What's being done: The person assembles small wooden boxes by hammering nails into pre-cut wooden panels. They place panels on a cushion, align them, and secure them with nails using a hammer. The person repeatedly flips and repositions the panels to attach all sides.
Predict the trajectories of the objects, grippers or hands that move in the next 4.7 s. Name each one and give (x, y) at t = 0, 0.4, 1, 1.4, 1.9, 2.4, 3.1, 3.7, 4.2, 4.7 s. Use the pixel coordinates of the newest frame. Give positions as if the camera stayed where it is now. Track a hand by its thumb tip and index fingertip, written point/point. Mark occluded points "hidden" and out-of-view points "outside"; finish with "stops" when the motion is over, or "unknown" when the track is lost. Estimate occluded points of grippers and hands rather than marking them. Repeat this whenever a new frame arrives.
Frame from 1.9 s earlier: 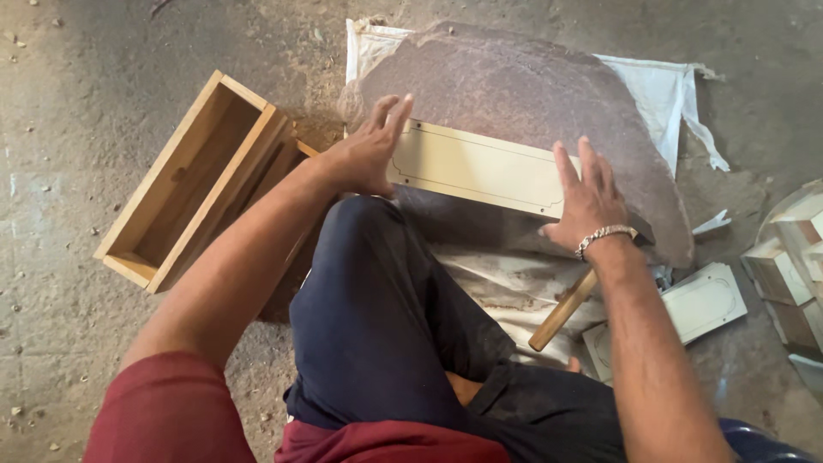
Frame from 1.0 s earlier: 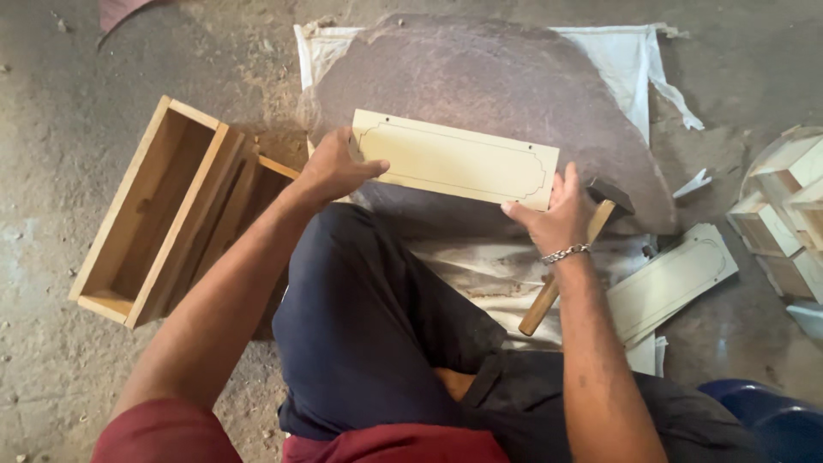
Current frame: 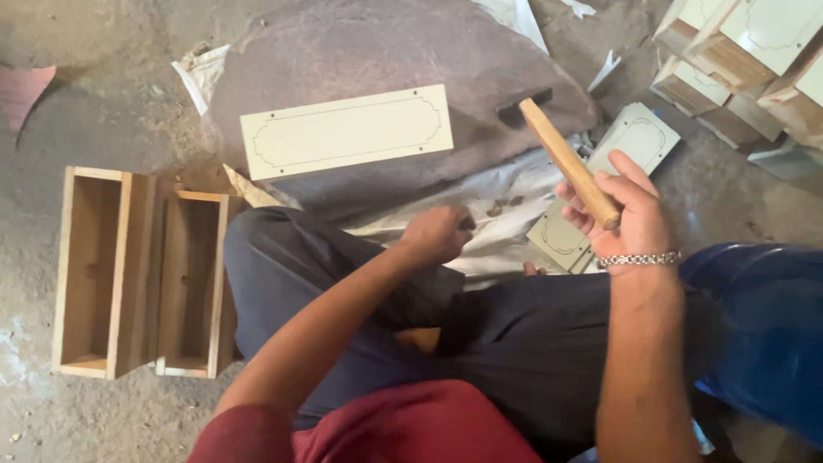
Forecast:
hammer with wooden handle: (561, 152) (580, 149) (570, 134) (525, 146) (511, 145) (486, 123) (446, 118) (451, 114) (440, 124) (447, 126)
small metal nail: hidden hidden hidden (416, 72) (417, 81) (417, 81) (415, 86) (413, 86) (416, 91) (417, 92)
left hand: (469, 232)/(468, 226) (514, 210)/(509, 205) (495, 190)/(494, 184) (411, 77)/(414, 66) (419, 83)/(420, 76) (417, 87)/(421, 80) (414, 91)/(408, 57) (412, 92)/(402, 55) (413, 95)/(399, 46) (413, 95)/(396, 45)
right hand: (606, 177)/(616, 153) (638, 167)/(620, 150) (602, 161)/(594, 141) (522, 172)/(529, 151) (511, 170)/(511, 156) (478, 192)/(510, 149) (455, 187)/(470, 140) (456, 186)/(474, 140) (451, 192)/(466, 146) (457, 189)/(472, 144)

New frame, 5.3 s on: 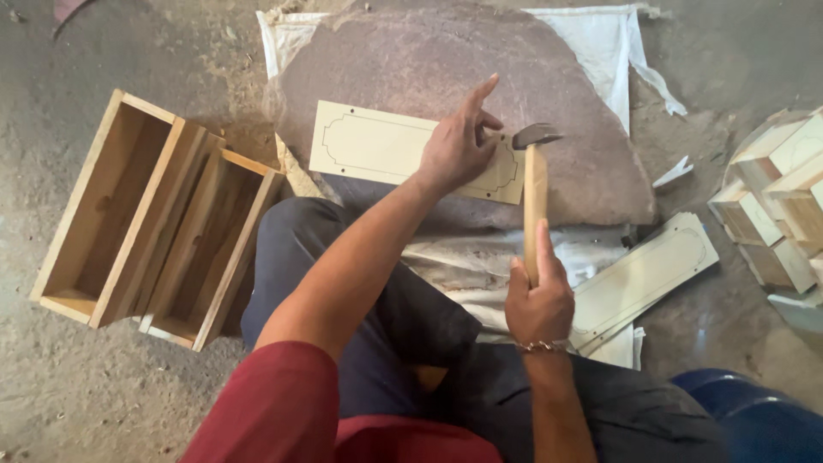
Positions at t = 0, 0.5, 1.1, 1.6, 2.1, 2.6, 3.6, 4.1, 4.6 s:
wooden box with cream panel: (417, 153) (417, 153) (417, 153) (420, 152) (427, 149) (427, 149) (427, 149) (432, 140) (427, 139)
hammer with wooden handle: (535, 206) (632, 222) (557, 223) (573, 260) (627, 254) (667, 250) (565, 246) (532, 227) (532, 227)
left hand: (493, 143)/(488, 78) (487, 134)/(479, 75) (491, 128)/(491, 79) (484, 207)/(530, 127) (513, 243)/(538, 204) (564, 263)/(561, 255) (335, 95)/(342, 88) (340, 98)/(345, 93) (339, 101)/(344, 93)
right hand: (519, 259)/(551, 218) (526, 258)/(560, 225) (532, 268)/(571, 235) (549, 281)/(581, 253) (655, 289)/(657, 264) (733, 301)/(707, 265) (560, 258)/(554, 256) (372, 179)/(369, 92) (364, 156)/(346, 66)

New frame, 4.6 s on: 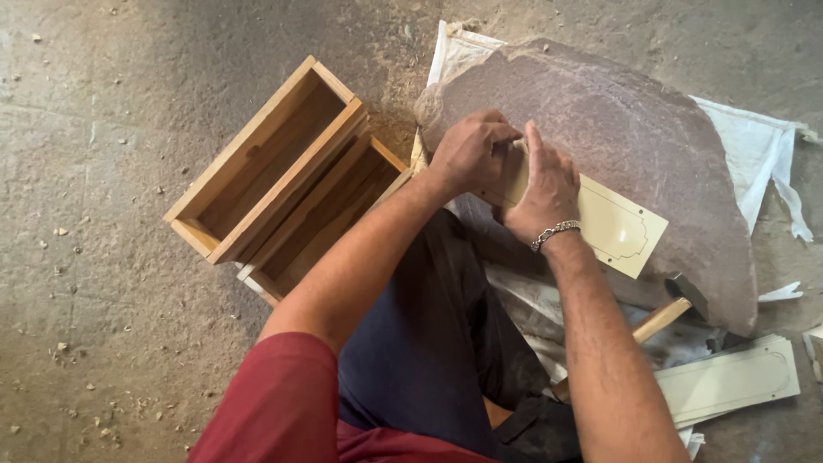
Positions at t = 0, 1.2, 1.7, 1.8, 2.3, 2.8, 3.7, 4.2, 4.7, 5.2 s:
wooden box with cream panel: (579, 211) (563, 218) (563, 218) (563, 218) (563, 218) (563, 218) (576, 203) (599, 211) stops
hammer with wooden handle: (649, 327) (592, 299) (536, 210) (535, 212) (539, 215) (718, 347) (640, 340) (642, 367) (655, 298) (692, 304)
small metal nail: (514, 144) (508, 157) (506, 149) (506, 151) (508, 149) (498, 153) hidden hidden hidden hidden
left hand: (511, 146)/(518, 139) (507, 154)/(515, 109) (504, 152)/(500, 96) (504, 152)/(499, 96) (503, 152)/(495, 92) (479, 138)/(482, 89) (531, 216)/(593, 147) (552, 233)/(613, 179) (558, 227)/(571, 182) (562, 232)/(574, 180)
right hand: (505, 200)/(536, 120) (563, 323)/(601, 305) (516, 252)/(549, 207) (516, 253)/(549, 208) (516, 256)/(550, 212) (584, 268)/(612, 244) (598, 362)/(656, 339) (605, 378)/(657, 361) (621, 337)/(676, 306) (650, 334)/(713, 305)

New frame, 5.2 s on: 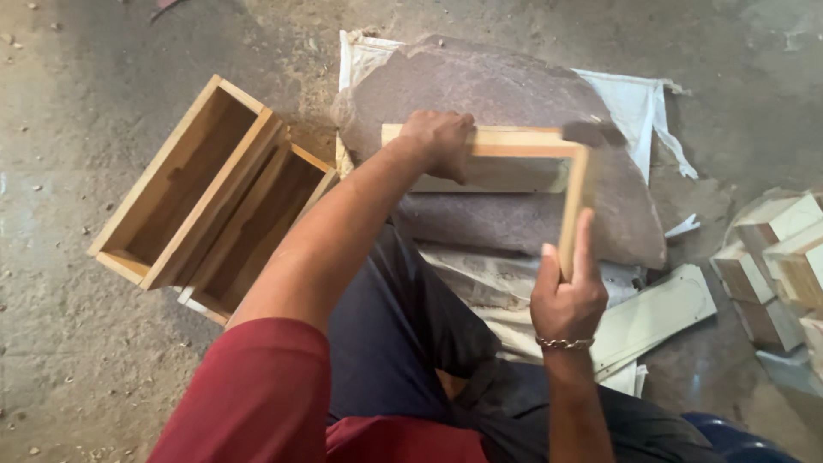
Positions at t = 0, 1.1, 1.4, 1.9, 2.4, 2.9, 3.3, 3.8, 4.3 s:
wooden box with cream panel: (486, 158) (462, 128) (414, 154) stops
hammer with wooden handle: (572, 206) (585, 313) (627, 316) (679, 340) (663, 322) (541, 257) (517, 272) (516, 270) (520, 196)
small metal nail: hidden hidden hidden hidden hidden (464, 162) (480, 133) stops
left hand: (464, 180)/(464, 133) (504, 149)/(493, 155) (501, 247)/(489, 246) (543, 291)/(541, 285) (546, 291)/(548, 287) (477, 169)/(478, 161) (489, 136)/(490, 127) (489, 135)/(491, 130) (482, 134)/(487, 110)
right hand: (549, 243)/(586, 200) (568, 319)/(602, 296) (612, 319)/(644, 296) (668, 335)/(698, 314) (643, 322)/(679, 299) (522, 277)/(564, 242) (503, 278)/(529, 253) (509, 282)/(519, 261) (499, 247)/(532, 216)

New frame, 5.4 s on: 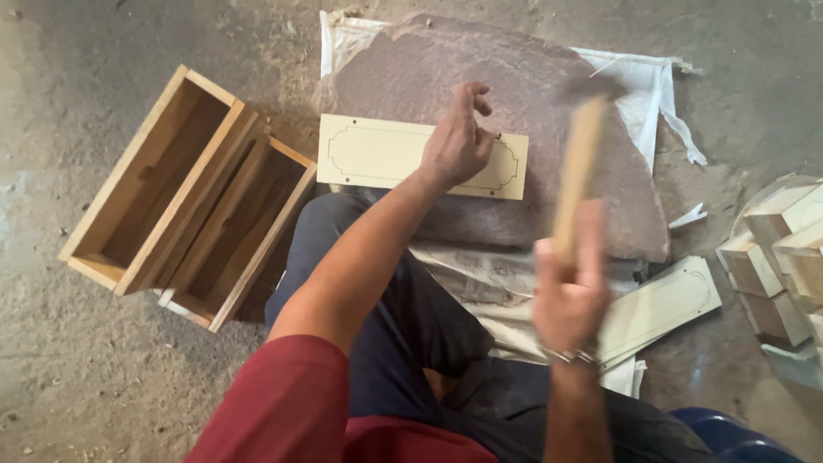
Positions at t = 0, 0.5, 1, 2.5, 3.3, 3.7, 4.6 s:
hammer with wooden handle: (577, 174) (525, 177) (561, 236) (762, 342) (487, 243) (450, 204) (393, 164)
left hand: (483, 133)/(484, 86) (480, 132)/(480, 97) (478, 132)/(476, 99) (513, 220)/(529, 203) (351, 114)/(359, 109) (353, 118)/(359, 110) (356, 122)/(325, 72)
right hand: (545, 251)/(593, 213) (504, 240)/(535, 204) (525, 287)/(570, 254) (710, 363)/(772, 349) (462, 299)/(505, 252) (438, 263)/(469, 216) (400, 221)/(414, 171)

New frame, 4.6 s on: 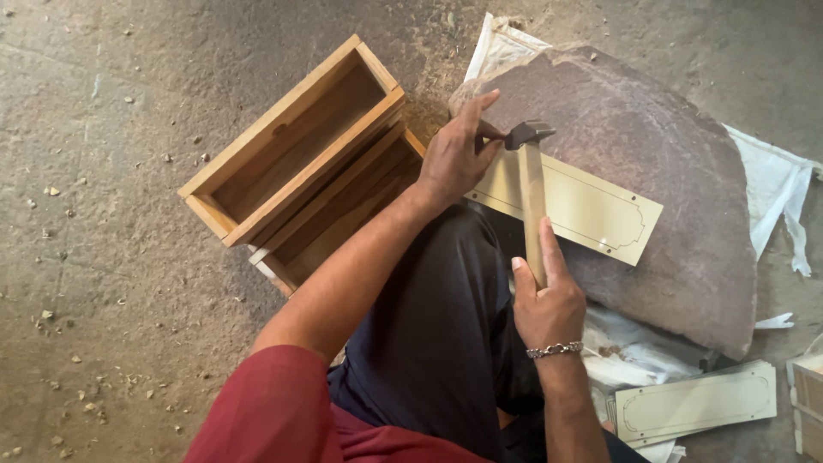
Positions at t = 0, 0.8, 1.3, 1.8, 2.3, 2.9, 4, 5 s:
wooden box with cream panel: (563, 201) (563, 201) (563, 201) (563, 201) (584, 205) (794, 240) outside hidden
hammer with wooden handle: (532, 206) (737, 274) (587, 186) (663, 213) (661, 321) (691, 382) (655, 352) (632, 360)
left hand: (500, 144)/(496, 89) (477, 138)/(477, 86) (475, 133)/(476, 92) (473, 136)/(475, 95) (531, 185)/(551, 124) (709, 253)/(774, 176) outside (491, 302)/(516, 294)
right hand: (519, 262)/(551, 219) (613, 278)/(659, 253) (531, 245)/(571, 207) (552, 256)/(608, 245) (613, 353)/(669, 329) (678, 394)/(692, 370) (647, 375)/(650, 346) (618, 367)/(627, 353)

